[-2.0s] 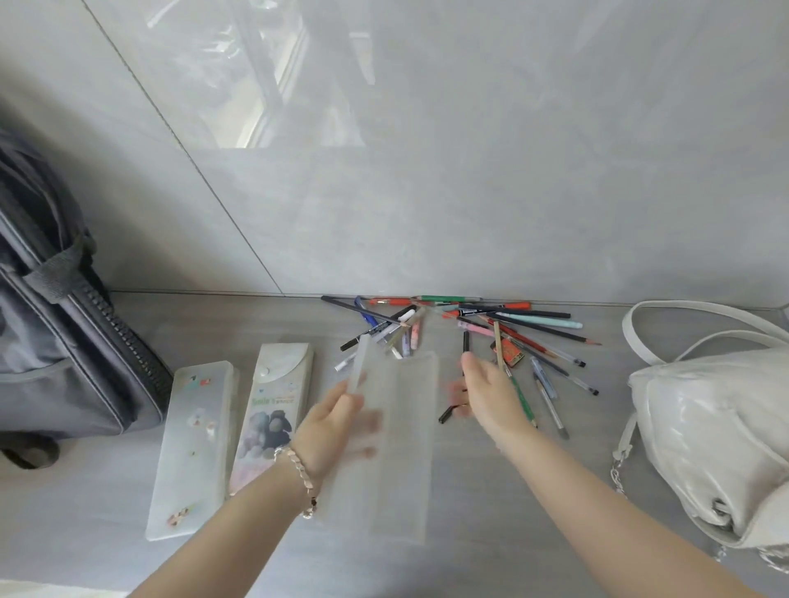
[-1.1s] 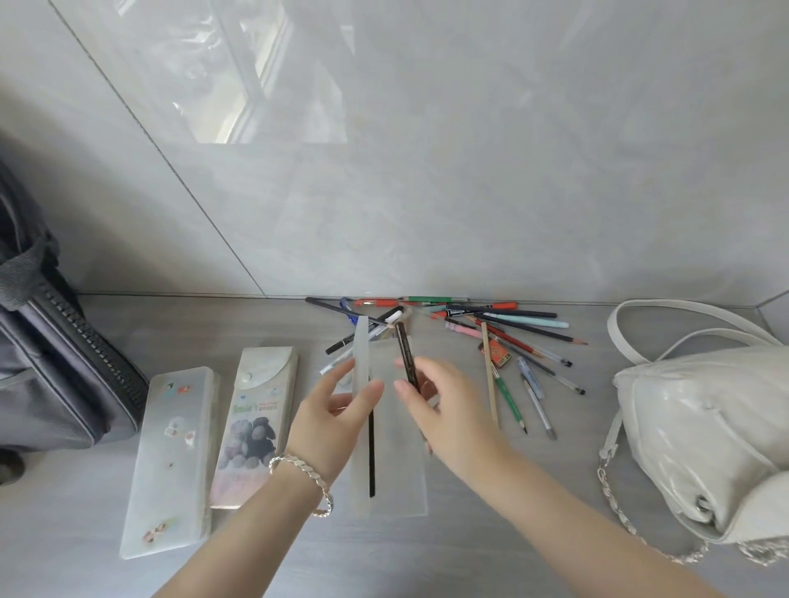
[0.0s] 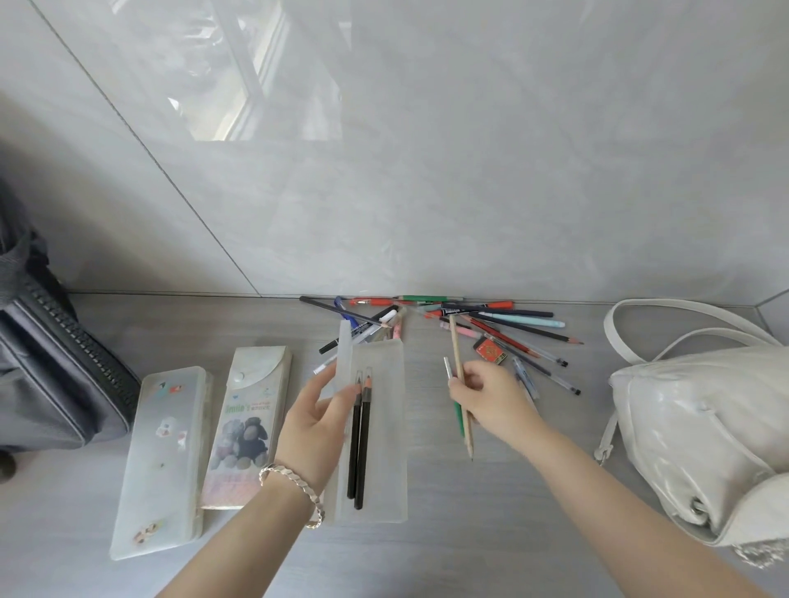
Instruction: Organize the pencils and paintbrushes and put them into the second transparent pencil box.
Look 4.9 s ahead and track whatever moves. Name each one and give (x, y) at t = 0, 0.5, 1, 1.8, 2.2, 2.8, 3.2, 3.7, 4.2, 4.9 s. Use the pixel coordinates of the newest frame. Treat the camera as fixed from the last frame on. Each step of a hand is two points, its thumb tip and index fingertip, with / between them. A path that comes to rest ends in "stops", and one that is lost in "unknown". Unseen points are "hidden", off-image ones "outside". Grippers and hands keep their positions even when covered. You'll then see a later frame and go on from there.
plain frosted pencil box: (372, 429) (380, 432) (388, 442) (378, 439) (393, 430) (423, 411) (424, 384) (402, 364) (388, 383) (367, 391)
short black pencil: (355, 440) (361, 448) (368, 459) (378, 452) (377, 459) (416, 445) (417, 407) (397, 384) (383, 407) (361, 416)
black pencil with grey band: (364, 444) (370, 445) (383, 459) (388, 450) (389, 452) (426, 440) (426, 401) (406, 379) (392, 402) (370, 411)
green pencil: (456, 401) (390, 421) (375, 383) (372, 480) (374, 471) (401, 429) (415, 407) (394, 371) (375, 398) (344, 413)
natural wood pencil: (461, 387) (419, 507) (399, 453) (409, 467) (418, 463) (455, 421) (460, 364) (438, 317) (414, 350) (366, 372)
grey and white pencil: (534, 412) (534, 412) (534, 412) (534, 412) (495, 406) (426, 395) (415, 406) (396, 383) (379, 407) (353, 420)
long navy pencil: (509, 312) (509, 312) (509, 312) (509, 312) (509, 312) (509, 312) hidden hidden hidden (469, 314)
long black pencil: (528, 328) (528, 328) (528, 328) (528, 328) (528, 328) (528, 328) (496, 318) (496, 308) (487, 316) (498, 309)
left hand: (353, 385)/(353, 361) (363, 376)/(353, 360) (379, 394)/(370, 368) (361, 385)/(353, 370) (390, 381)/(376, 359) (419, 374)/(401, 349) (412, 346)/(400, 323) (389, 331)/(379, 309) (375, 348)/(364, 327) (356, 351)/(344, 332)
right hand: (444, 382)/(448, 390) (408, 439)/(393, 429) (384, 416)/(364, 401) (371, 493)/(365, 490) (516, 381)/(512, 365) (422, 422)/(421, 384) (522, 319)/(514, 313) (516, 319)/(511, 310) (497, 322)/(503, 319) (488, 315)/(479, 304)

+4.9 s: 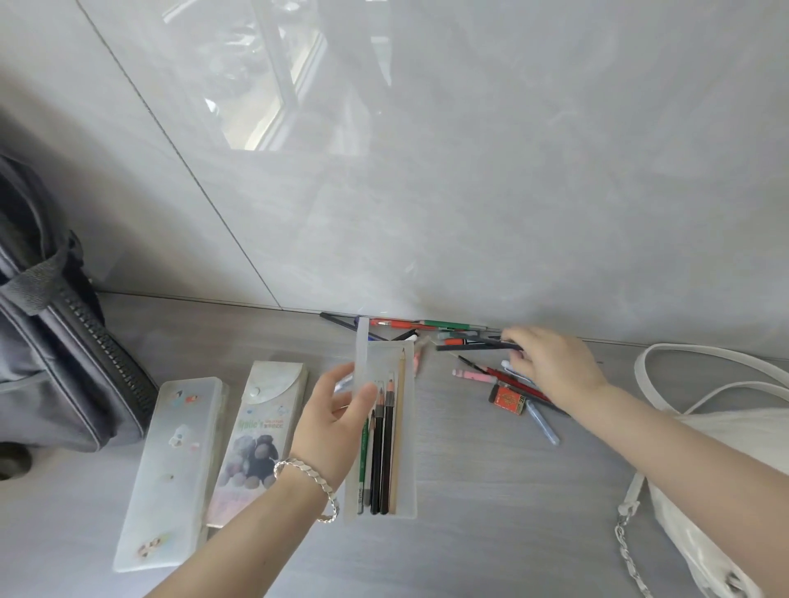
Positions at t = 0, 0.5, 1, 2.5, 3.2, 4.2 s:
plain frosted pencil box: (385, 425) (397, 454) (393, 488) (356, 413) (331, 411) (319, 445)
short black pencil: (377, 451) (389, 486) (385, 520) (359, 435) (327, 431) (316, 471)
black pencil with grey band: (387, 446) (401, 478) (397, 517) (368, 425) (337, 424) (329, 470)
green pencil: (364, 456) (372, 490) (365, 526) (345, 446) (311, 443) (302, 480)
natural wood pencil: (397, 432) (412, 462) (410, 499) (376, 415) (345, 419) (336, 454)
grey and white pencil: (370, 459) (373, 509) (369, 557) (343, 444) (308, 436) (291, 491)
long navy pencil: (493, 346) (427, 457) (416, 525) (375, 415) (340, 413) (328, 461)
long black pencil: (524, 345) (419, 477) (448, 455) (385, 412) (352, 413) (344, 453)
red pencil: (512, 381) (512, 381) (512, 381) (512, 381) hidden (335, 451)
left hand: (377, 381)/(366, 361) (385, 398)/(379, 383) (389, 419)/(383, 405) (324, 365)/(323, 352) (312, 366)/(310, 349) (292, 395)/(292, 378)
right hand: (512, 350)/(503, 337) (450, 428)/(426, 444) (476, 433)/(417, 453) (369, 494)/(370, 419) (491, 375)/(489, 366) (399, 440)/(385, 433)

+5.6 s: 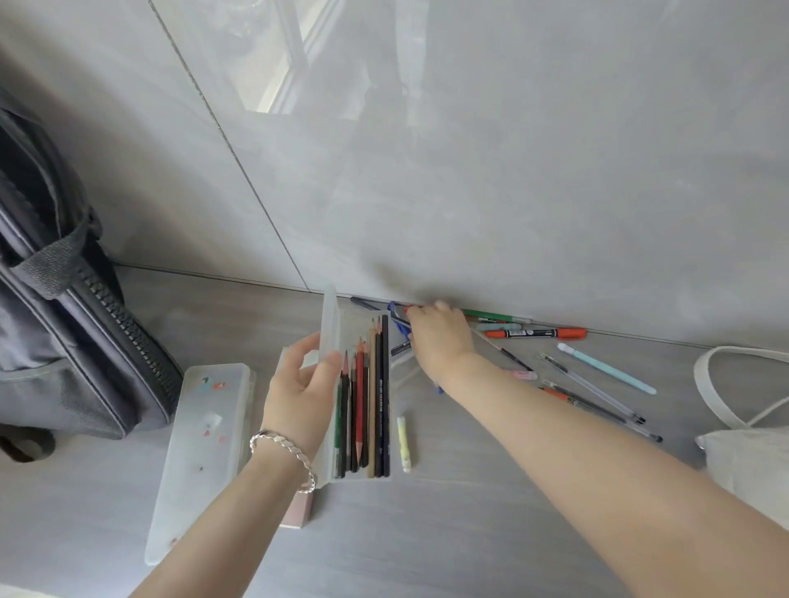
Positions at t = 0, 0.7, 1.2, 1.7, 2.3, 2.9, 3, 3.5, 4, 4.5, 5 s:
plain frosted pencil box: (355, 395) (392, 418) (433, 438) (428, 394) (415, 397) (415, 393) (412, 392) (430, 409) (431, 393) (425, 408) (448, 437)
green pencil: (338, 425) (370, 450) (413, 471) (402, 429) (391, 431) (393, 426) (390, 425) (409, 446) (416, 427) hidden hidden
natural wood pencil: (371, 399) (406, 425) (456, 497) hidden hidden hidden hidden hidden (452, 379) (444, 404) hidden
long navy pencil: (378, 399) (413, 426) (464, 456) (445, 405) (435, 407) (436, 400) (435, 399) hidden hidden hidden hidden
long black pencil: (386, 396) (421, 422) (468, 441) (454, 400) (443, 403) (444, 396) (442, 395) (459, 377) (466, 368) (454, 400) hidden
red pencil: (360, 404) (391, 424) (433, 440) (423, 413) (412, 416) (412, 411) (410, 410) (430, 379) (431, 392) (426, 417) hidden
dark grey pencil: (385, 312) (472, 382) (452, 444) (443, 402) (430, 404) (432, 401) (428, 400) (454, 381) (465, 385) (454, 413) hidden
green pencil with silver end: (493, 317) (493, 317) (493, 317) (489, 314) (487, 335) (487, 321) (484, 327) (427, 411) (435, 421) (429, 451) hidden
red and black marker: (534, 333) (534, 333) (534, 333) (534, 333) (553, 345) (548, 351) stops
left hand: (335, 348)/(334, 331) (371, 370)/(371, 350) (400, 381)/(398, 358) (405, 347)/(403, 327) (392, 348)/(389, 327) (389, 344)/(389, 327) (386, 343)/(384, 324) (407, 359)/(400, 339) (400, 362)/(384, 340) (400, 360)/(381, 335) (489, 500)/(435, 401)
right hand: (423, 323)/(414, 315) (475, 330)/(471, 346) (424, 414)/(451, 351) (506, 321)/(494, 317) (510, 349)/(502, 325) (489, 327)/(492, 325) (473, 335)/(481, 322) (415, 420)/(416, 398) (491, 402)/(477, 399) (458, 426)/(432, 425) (448, 450)/(438, 475)

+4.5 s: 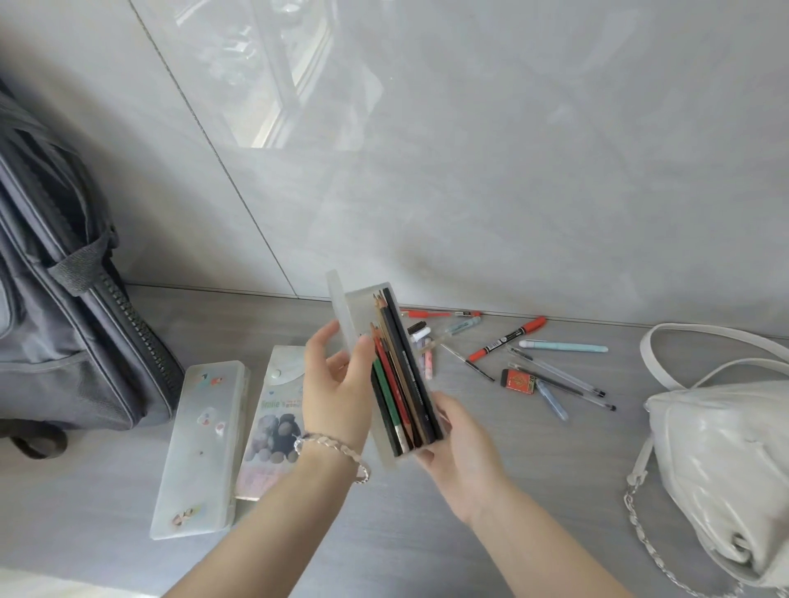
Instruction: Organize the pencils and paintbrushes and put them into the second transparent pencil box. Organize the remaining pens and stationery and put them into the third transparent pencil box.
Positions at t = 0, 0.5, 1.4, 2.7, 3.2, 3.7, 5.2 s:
plain frosted pencil box: (388, 370) (408, 391) (266, 403) stops
clear pencil box with stickers: (200, 448) (200, 448) (209, 443) (418, 456) (445, 432) (418, 424) (432, 432)
pair of clear black gel pens: (562, 377) (562, 377) (562, 377) (562, 377) (562, 377) (554, 373) (458, 439)
left hand: (366, 332)/(350, 314) (448, 450)/(403, 373) (223, 413)/(207, 392) (430, 419)/(380, 382) (384, 380)/(421, 394) (351, 363)/(383, 392) (385, 388)/(408, 407)
right hand: (424, 395)/(400, 394) (413, 412)/(404, 432) (404, 430)/(388, 434) (416, 435)/(406, 414) (524, 410)/(486, 415) (548, 378)/(543, 352) (430, 370)/(440, 331)

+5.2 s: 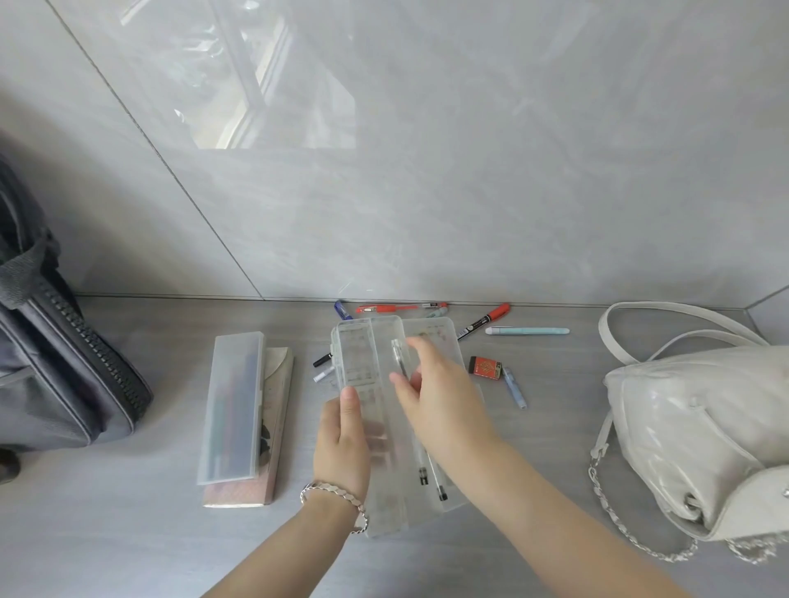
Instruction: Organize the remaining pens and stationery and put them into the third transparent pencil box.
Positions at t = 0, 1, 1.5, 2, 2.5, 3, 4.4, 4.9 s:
clear pencil box with stickers: (397, 422) (396, 399) (399, 400) (398, 411) (401, 413) (387, 401) (376, 425) (382, 407)
light blue pen: (528, 330) (530, 328) (496, 318) (391, 378) (393, 441) (373, 424) (360, 449) (363, 428)
pair of clear black gel pens: (419, 425) (395, 412) (399, 411) (407, 443) (406, 434) (384, 413) (372, 439) (374, 419)
orange and black eraser: (486, 367) (486, 367) (486, 367) (486, 367) (486, 367) (477, 368) (332, 406) (339, 387)
teal lead refill tube: (432, 317) (432, 317) (432, 317) (432, 317) (432, 317) (432, 317) (432, 317) (417, 329)
left hand: (348, 382)/(373, 399) (338, 355)/(361, 375) (342, 356)/(362, 376) (349, 365)/(371, 390) (343, 364)/(367, 386) (322, 356)/(337, 364) (312, 380)/(333, 397) (316, 359)/(334, 375)
right hand: (392, 361)/(401, 322) (497, 332)/(475, 314) (494, 332)/(492, 300) (376, 380)/(374, 355) (379, 397)/(376, 367) (474, 369)/(467, 344) (491, 374)/(495, 355) (442, 326)/(424, 316)

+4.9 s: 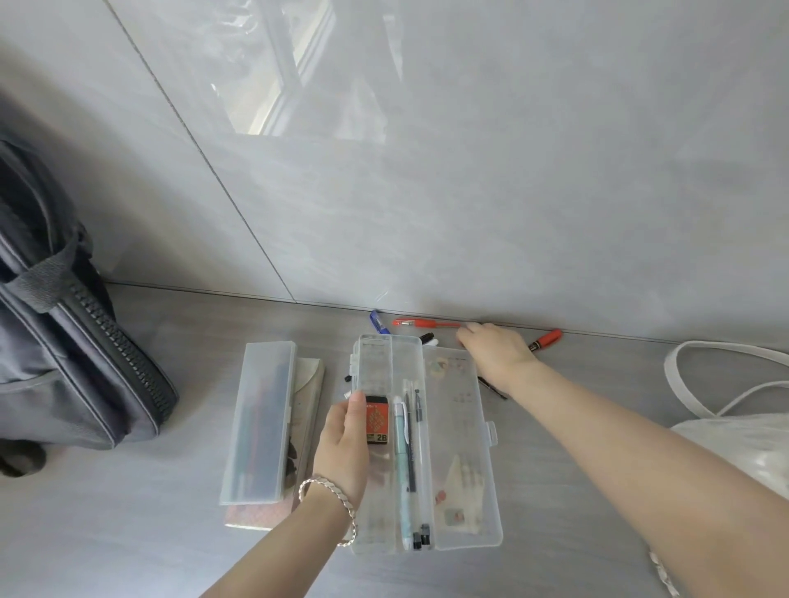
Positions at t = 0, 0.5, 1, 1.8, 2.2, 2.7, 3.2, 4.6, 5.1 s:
clear pencil box with stickers: (422, 444) (462, 485) (496, 543) (424, 481) (311, 408) (311, 425) (324, 443) (377, 423) (375, 412)
light blue pen: (403, 472) (447, 512) (476, 564) (399, 510) (288, 427) (289, 449) (302, 467) (363, 409) (356, 407)
pair of clear black gel pens: (417, 466) (462, 512) (493, 565) (415, 506) (303, 418) (305, 439) (317, 457) (373, 396) (370, 393)
orange and black eraser: (376, 419) (426, 446) (465, 490) (376, 451) (254, 392) (257, 410) (270, 427) (336, 417) (328, 410)
blue lead refill tube: hidden (474, 381) (491, 425) (381, 393) (244, 348) (247, 365) (265, 380) (305, 371) (299, 358)
teal lead refill tube: (464, 360) (444, 386) (422, 389) (389, 392) (257, 340) (262, 359) (278, 373) (318, 363) (313, 351)
pink lead refill tube: hidden hidden hidden hidden hidden (417, 502) hidden (301, 356) (294, 346)
yellow lead refill tube: hidden hidden (390, 459) hidden hidden (441, 411) (446, 436) (369, 459) (365, 471)
left hand: (353, 385)/(370, 401) (406, 411)/(421, 432) (446, 442)/(455, 451) (356, 414)/(377, 434) (228, 358)/(253, 375) (228, 381)/(261, 399) (242, 395)/(271, 413) (304, 388)/(322, 394) (295, 386)/(320, 392)
right hand: (485, 349)/(465, 335) (435, 377)/(433, 358) (507, 371)/(475, 371) (510, 382)/(497, 372) (396, 458)/(399, 424) (437, 422)/(433, 421) (435, 442)/(443, 459) (363, 469)/(347, 450) (347, 479)/(349, 465)

